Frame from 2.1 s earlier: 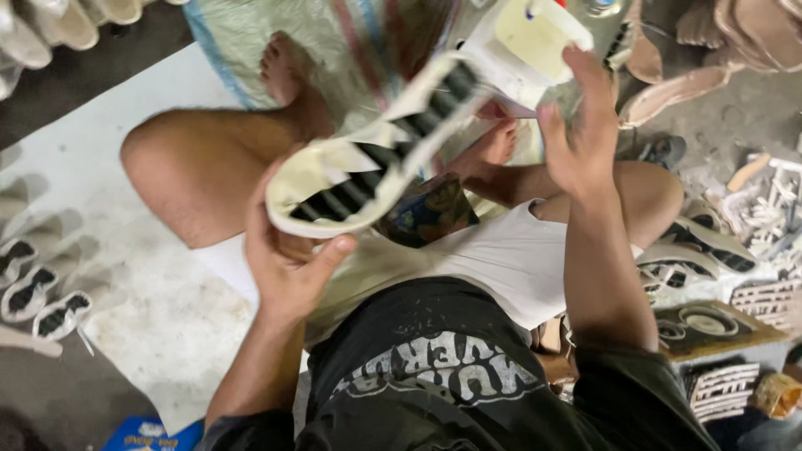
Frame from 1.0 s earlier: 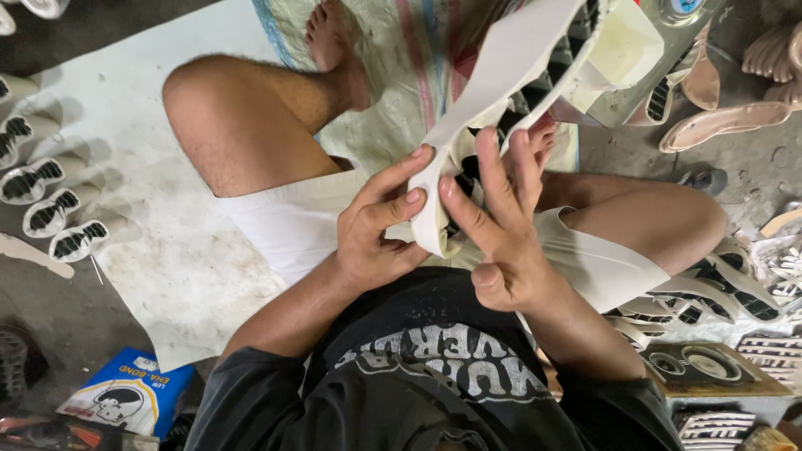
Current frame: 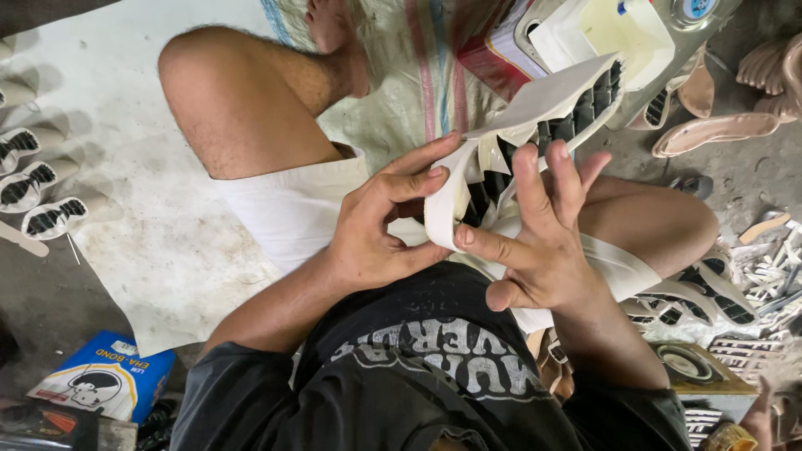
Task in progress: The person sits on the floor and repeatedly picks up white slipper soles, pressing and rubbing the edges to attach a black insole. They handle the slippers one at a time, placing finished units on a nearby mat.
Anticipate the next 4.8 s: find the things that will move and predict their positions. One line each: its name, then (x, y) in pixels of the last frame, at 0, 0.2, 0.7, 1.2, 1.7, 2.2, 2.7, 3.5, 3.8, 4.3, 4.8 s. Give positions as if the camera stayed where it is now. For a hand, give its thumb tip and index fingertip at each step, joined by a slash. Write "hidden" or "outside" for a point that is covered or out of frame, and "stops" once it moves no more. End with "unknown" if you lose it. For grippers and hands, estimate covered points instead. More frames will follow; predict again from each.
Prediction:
white wedge slipper sole with black ribbed core: (516, 140) (519, 149) (461, 168) (477, 228) (496, 252) (484, 258) (482, 255) (436, 157) (412, 176) (451, 209) (437, 144)
left hand: (457, 241)/(442, 177) (458, 247)/(445, 182) (402, 160)/(410, 65) (404, 115)/(476, 69) (434, 119)/(505, 74) (449, 120)/(520, 69) (449, 104)/(522, 60) (336, 110)/(433, 108) (350, 105)/(439, 116) (385, 135)/(450, 139) (355, 104)/(428, 117)
right hand: (493, 306)/(451, 225) (498, 304)/(458, 216) (565, 288)/(531, 169) (518, 229)/(503, 88) (490, 247)/(478, 137) (499, 244)/(488, 143) (503, 265)/(477, 187) (657, 31)/(631, 12) (645, 49)/(628, 41) (486, 230)/(451, 147) (476, 302)/(429, 178)

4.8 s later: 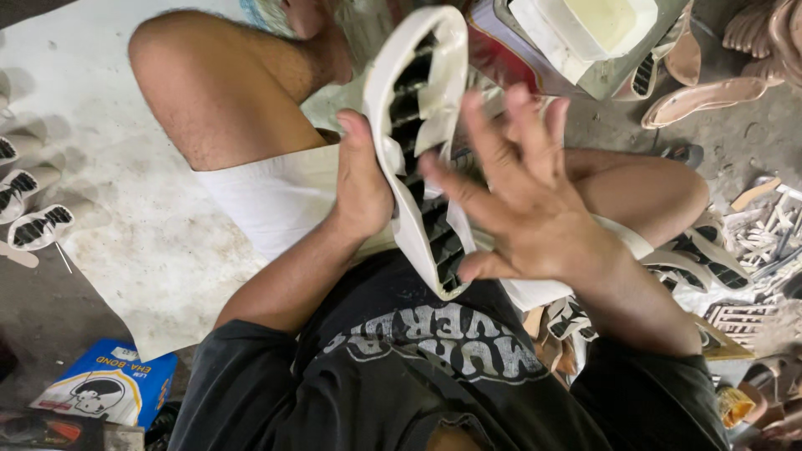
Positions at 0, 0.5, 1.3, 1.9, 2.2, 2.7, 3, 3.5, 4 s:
white wedge slipper sole with black ribbed core: (420, 150) (405, 162) outside (102, 243) (109, 231) (124, 211) (113, 210) (138, 399) (138, 399)
left hand: (343, 113)/(412, 128) (301, 88)/(436, 46) (197, 178)/(193, 134) (141, 234)/(139, 216) (152, 204)/(159, 210) (157, 185)/(165, 191) (150, 178)/(158, 200) (181, 220)/(193, 181) (392, 329)/(411, 287)
right hand: (458, 295)/(413, 181) (447, 259)/(608, 227) (251, 250)/(349, 135) (342, 107)/(308, 61) (289, 111)/(252, 51) (341, 90)/(327, 37) (340, 116)/(336, 67) (263, 236)/(312, 163) (659, 197)/(752, 203)

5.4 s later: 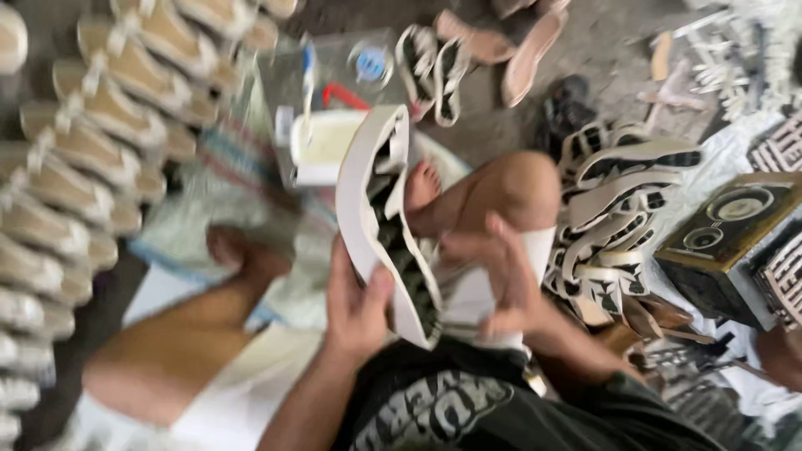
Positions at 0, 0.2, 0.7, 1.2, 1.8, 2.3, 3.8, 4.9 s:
white wedge slipper sole with black ribbed core: (386, 225) (322, 240) (328, 247) (347, 263) (356, 267) (356, 262) (314, 227) (331, 229)
left hand: (391, 268)/(357, 213) (308, 260)/(300, 232) (289, 258)/(331, 242) (308, 277)/(336, 242) (323, 280)/(347, 238) (327, 280)/(345, 234) (283, 254)/(309, 220) (305, 254)/(316, 209)
right hand: (484, 329)/(492, 211) (443, 141)/(427, 115) (408, 94)/(400, 86) (396, 215)/(348, 176) (373, 260)/(334, 215) (386, 271)/(338, 214) (421, 110)/(436, 124) (413, 346)/(365, 291)

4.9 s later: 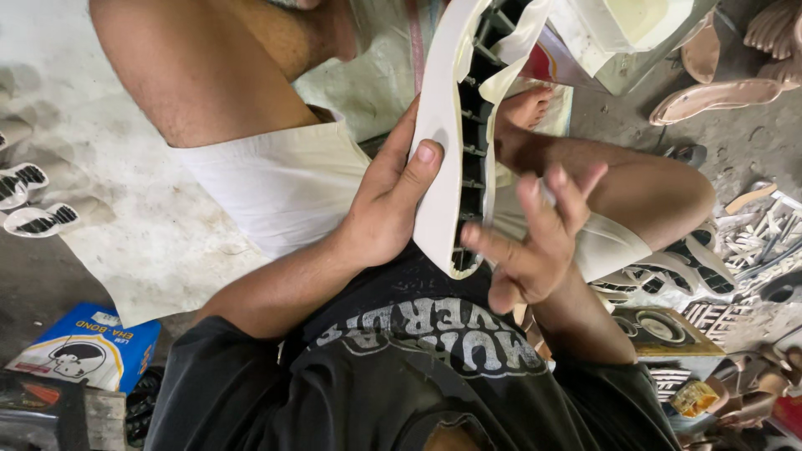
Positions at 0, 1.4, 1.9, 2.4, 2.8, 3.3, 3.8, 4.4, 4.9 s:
white wedge slipper sole with black ribbed core: (466, 132) (388, 99) (448, 181) (459, 189) (460, 196) (470, 214) (393, 140) (437, 211) (452, 210)
left hand: (430, 149)/(442, 89) (372, 148)/(337, 29) (421, 229)/(432, 117) (428, 233)/(447, 123) (435, 236)/(454, 127) (431, 208)/(456, 93) (377, 93)/(424, 118) (435, 150)/(440, 90) (443, 156)/(449, 95)
right hand: (496, 319)/(456, 227) (657, 17)/(638, 33) (564, 315)/(498, 173) (505, 310)/(478, 192) (498, 313)/(470, 205) (525, 294)/(484, 197) outside (563, 176)/(504, 89) (533, 204)/(494, 112)

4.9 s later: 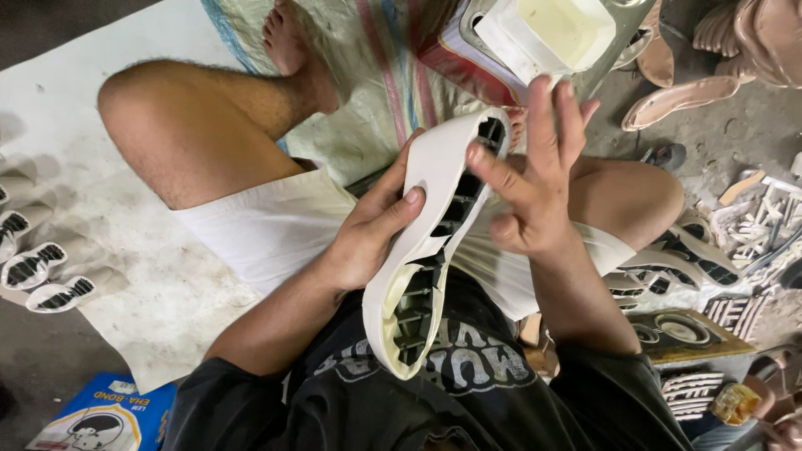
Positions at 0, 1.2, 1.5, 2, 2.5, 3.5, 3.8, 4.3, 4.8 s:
white wedge slipper sole with black ribbed core: (432, 238) (407, 208) (398, 193) (398, 162) (431, 175) (457, 176) (462, 176) stops
left hand: (418, 191)/(425, 138) (383, 166)/(383, 110) (370, 156)/(386, 119) (359, 158)/(420, 146) (391, 187)/(396, 131) (415, 204)/(411, 127) (423, 199)/(414, 128) (428, 195)/(417, 128) (427, 192)/(417, 127)
right hand: (500, 229)/(462, 151) (433, 283)/(403, 195) (445, 261)/(409, 182) (594, 44)/(581, 69) (621, 243)/(535, 171) (485, 309)/(438, 225) (493, 310)/(443, 224) (500, 340)/(440, 274) (499, 354)/(443, 267)

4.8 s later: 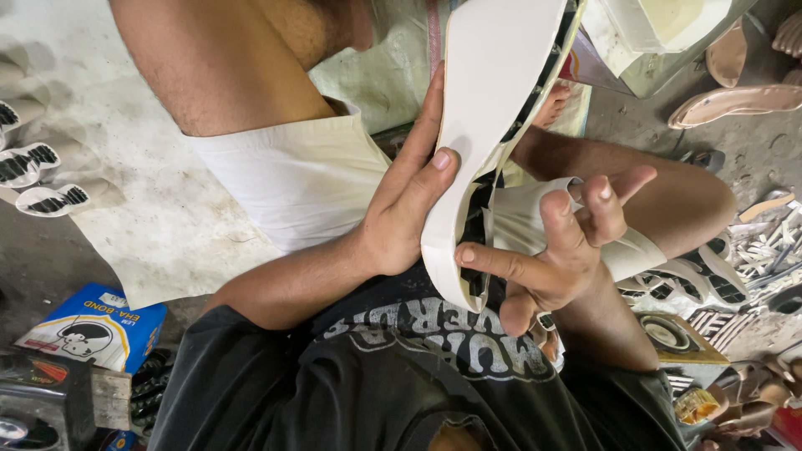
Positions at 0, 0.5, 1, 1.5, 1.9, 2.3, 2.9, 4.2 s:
white wedge slipper sole with black ribbed core: (486, 144) (488, 142) (409, 79) (440, 99) (486, 122) (492, 133) (496, 137) (404, 82)
left hand: (446, 156)/(437, 77) (446, 153)/(440, 78) (338, 95)/(421, 79) (373, 115)/(412, 67) (426, 154)/(447, 86) (434, 153)/(459, 93) (433, 144)/(466, 98) (357, 148)/(303, 47)
right hand: (512, 343)/(454, 243) (513, 340)/(457, 230) outside (618, 141)/(582, 106) (499, 293)/(445, 196) (505, 311)/(449, 212) (518, 352)/(467, 273) outside

